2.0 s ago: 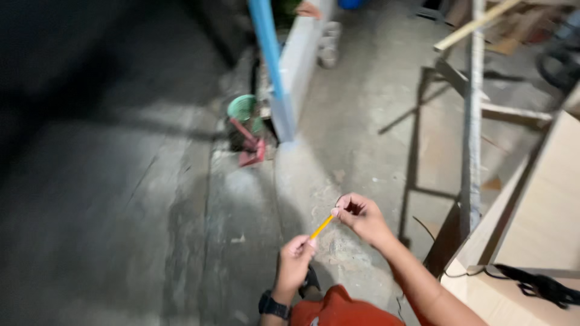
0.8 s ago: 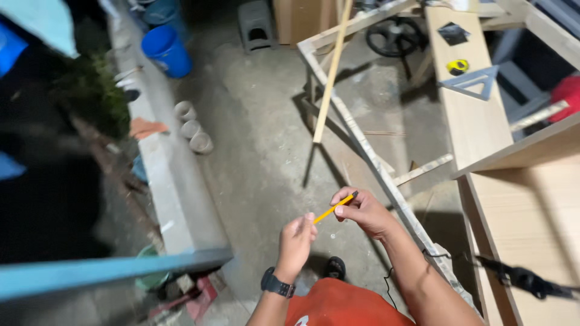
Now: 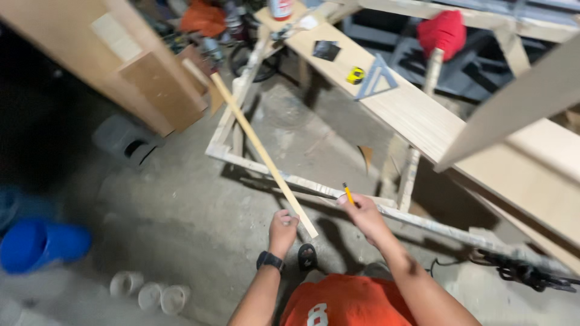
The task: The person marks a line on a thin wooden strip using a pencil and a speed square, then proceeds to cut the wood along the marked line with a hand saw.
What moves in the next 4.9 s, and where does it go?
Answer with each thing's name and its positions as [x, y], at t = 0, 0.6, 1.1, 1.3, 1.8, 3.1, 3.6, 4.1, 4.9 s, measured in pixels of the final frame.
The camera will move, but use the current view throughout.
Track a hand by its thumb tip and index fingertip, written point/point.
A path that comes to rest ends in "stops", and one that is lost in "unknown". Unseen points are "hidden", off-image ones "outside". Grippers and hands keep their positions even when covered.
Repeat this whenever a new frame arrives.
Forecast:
yellow pencil: [350, 197] [350, 223] [372, 242] [407, 265] outside outside outside [560, 306] outside
thin wooden strip: [264, 155] [266, 156] [280, 135] [311, 163] [403, 268] outside [518, 322] [523, 282] [556, 275]
left hand: [298, 217]/[288, 212] [311, 210]/[304, 205] [370, 247]/[369, 238] [376, 235]/[374, 226] [399, 254]/[400, 255] [440, 266]/[435, 262] [470, 271]/[462, 269] [476, 227]/[464, 233] [490, 218]/[486, 213]
right hand: [342, 196]/[342, 199] [343, 221]/[340, 221] [365, 251]/[367, 237] [405, 276]/[398, 259] outside outside outside [543, 308]/[550, 293] [567, 293]/outside

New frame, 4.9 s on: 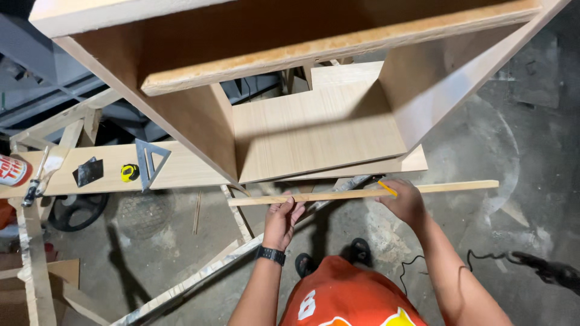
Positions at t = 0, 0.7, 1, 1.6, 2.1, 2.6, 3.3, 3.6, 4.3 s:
yellow pencil: [388, 188] [383, 183] [377, 190] [370, 187] [374, 186] [362, 187] [350, 197] [315, 231] [243, 236]
thin wooden strip: [362, 193] [364, 191] [351, 194] [344, 192] [327, 193] [314, 200] [287, 213] [202, 237] [117, 320]
left hand: [292, 199]/[292, 194] [282, 200]/[281, 194] [269, 195]/[275, 193] [266, 193]/[273, 197] [246, 193]/[256, 198] [257, 208]/[256, 206] [259, 217]/[255, 209] [215, 236]/[213, 225] outside/[127, 322]
right hand: [378, 198]/[380, 182] [374, 194]/[377, 182] [368, 198]/[369, 185] [361, 195]/[362, 184] [366, 198]/[365, 179] [360, 191]/[358, 185] [348, 200]/[348, 197] [307, 244]/[309, 226] [252, 242]/[245, 235]

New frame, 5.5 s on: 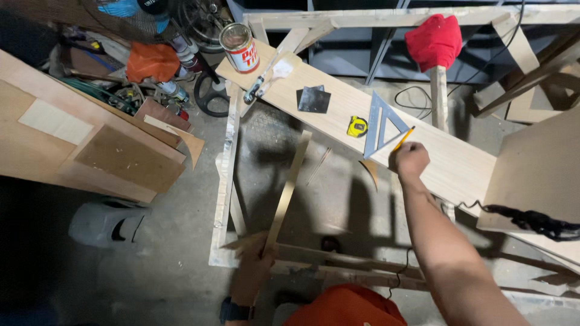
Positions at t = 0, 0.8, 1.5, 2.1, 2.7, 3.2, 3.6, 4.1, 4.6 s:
thin wooden strip: [282, 208] [104, 266] outside outside hidden hidden hidden outside [84, 120]
hand saw with orange handle: hidden hidden hidden hidden outside outside outside outside [110, 144]
left hand: [273, 246]/[278, 236] [95, 310]/[92, 321] outside/[3, 294] outside unknown
right hand: [408, 144]/[404, 145] [169, 192]/[167, 191] [2, 188]/[3, 189] outside outside outside outside outside [86, 210]/[99, 208]

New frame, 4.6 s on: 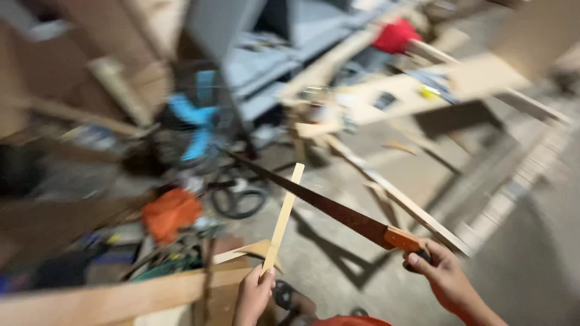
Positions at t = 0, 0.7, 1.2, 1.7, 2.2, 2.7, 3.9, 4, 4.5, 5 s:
thin wooden strip: [280, 231] [418, 241] [400, 208] [427, 202] [489, 199] [499, 175] [524, 164] [522, 163] [525, 161] [541, 156]
hand saw with orange handle: [340, 213] [515, 271] [491, 252] [528, 237] outside outside outside outside outside outside
left hand: [269, 272]/[271, 283] [426, 247]/[424, 237] [439, 229]/[439, 223] [470, 213]/[468, 208] [528, 191]/[523, 187] [532, 163]/[524, 158] [546, 141]/[531, 139] [543, 143]/[529, 142] [545, 135]/[529, 135] [560, 127]/[550, 134]
right hand: [408, 257]/[403, 253] outside/[524, 323] [476, 303]/[491, 295] [518, 288]/[534, 282] outside outside outside outside outside outside

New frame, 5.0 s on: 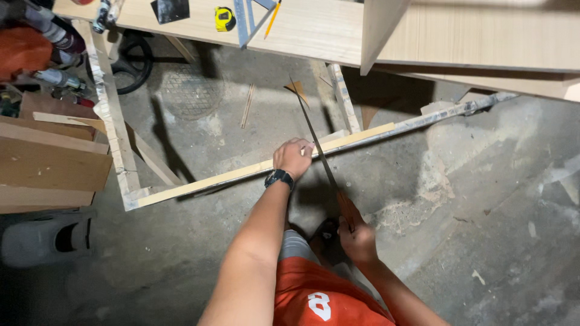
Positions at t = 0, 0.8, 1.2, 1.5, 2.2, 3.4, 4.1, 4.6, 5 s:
hand saw with orange handle: [324, 161] [329, 176] [327, 175] [325, 166] [327, 169] [321, 161] [324, 166] [318, 148] [320, 149]
right hand: [344, 217]/[345, 193] [345, 235]/[350, 246] [344, 235]/[347, 225] [341, 224]/[344, 207] [344, 228]/[343, 231] [339, 217]/[341, 195] [335, 217]/[338, 195] [331, 199]/[334, 177] [334, 203]/[336, 181]

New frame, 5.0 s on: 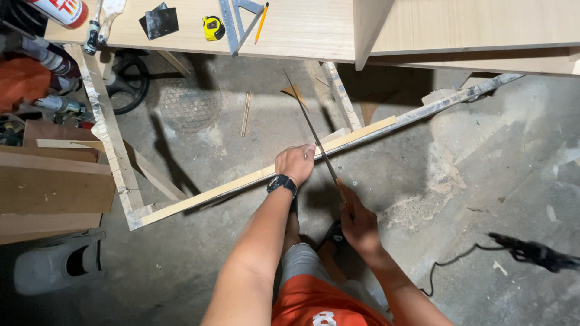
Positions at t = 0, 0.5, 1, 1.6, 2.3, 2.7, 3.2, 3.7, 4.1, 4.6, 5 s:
hand saw with orange handle: [323, 151] [324, 156] [319, 148] [317, 141] [317, 144] [328, 169] [324, 161] [321, 153] [318, 144] [314, 137] [318, 146]
right hand: [343, 205]/[343, 183] [345, 215]/[343, 193] [343, 206]/[342, 181] [339, 195]/[337, 172] [339, 198]/[340, 178] [349, 228]/[348, 207] [349, 227]/[347, 205] [343, 215]/[344, 198] [339, 204]/[338, 185] [335, 193]/[336, 174] [338, 200]/[334, 188]

